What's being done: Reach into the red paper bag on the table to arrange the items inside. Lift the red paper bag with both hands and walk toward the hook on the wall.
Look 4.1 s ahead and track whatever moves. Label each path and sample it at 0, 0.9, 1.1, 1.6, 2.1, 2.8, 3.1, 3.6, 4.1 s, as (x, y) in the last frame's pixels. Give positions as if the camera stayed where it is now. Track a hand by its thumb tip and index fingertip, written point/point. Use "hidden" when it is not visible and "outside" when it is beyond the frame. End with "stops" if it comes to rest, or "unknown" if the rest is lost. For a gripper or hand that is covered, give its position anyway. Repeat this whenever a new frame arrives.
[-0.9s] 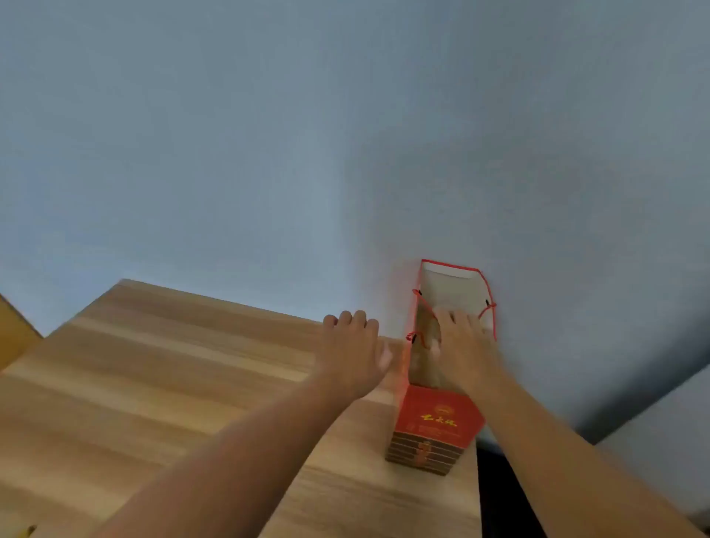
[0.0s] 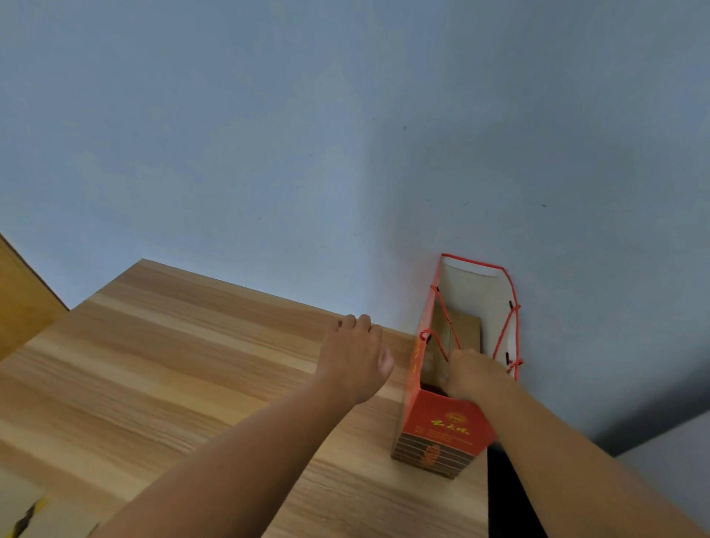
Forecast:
red paper gift bag: (457, 377) (446, 411) (423, 424) (221, 471) outside outside outside outside outside
left hand: (387, 348)/(369, 335) (474, 302)/(460, 301) (424, 286)/(412, 295) (203, 304)/(206, 305) outside outside outside outside outside
right hand: (445, 379)/(454, 375) (472, 279)/(475, 281) (441, 282)/(449, 307) (242, 299)/(259, 292) outside outside outside outside outside

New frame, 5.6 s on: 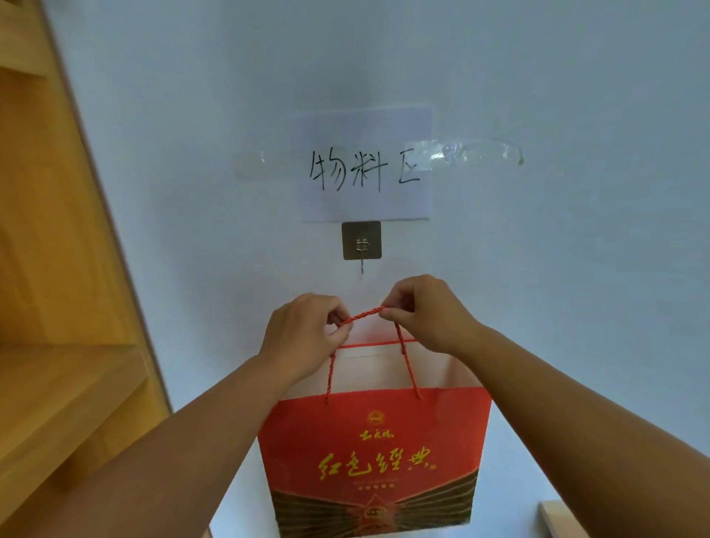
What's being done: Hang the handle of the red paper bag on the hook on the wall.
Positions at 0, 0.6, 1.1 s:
red paper gift bag: (375, 444) (356, 403) (356, 418)
left hand: (351, 324)/(349, 320) (339, 268)/(338, 269) (349, 292)/(331, 304)
right hand: (383, 310)/(385, 312) (371, 262)/(373, 263) (364, 285)/(372, 291)

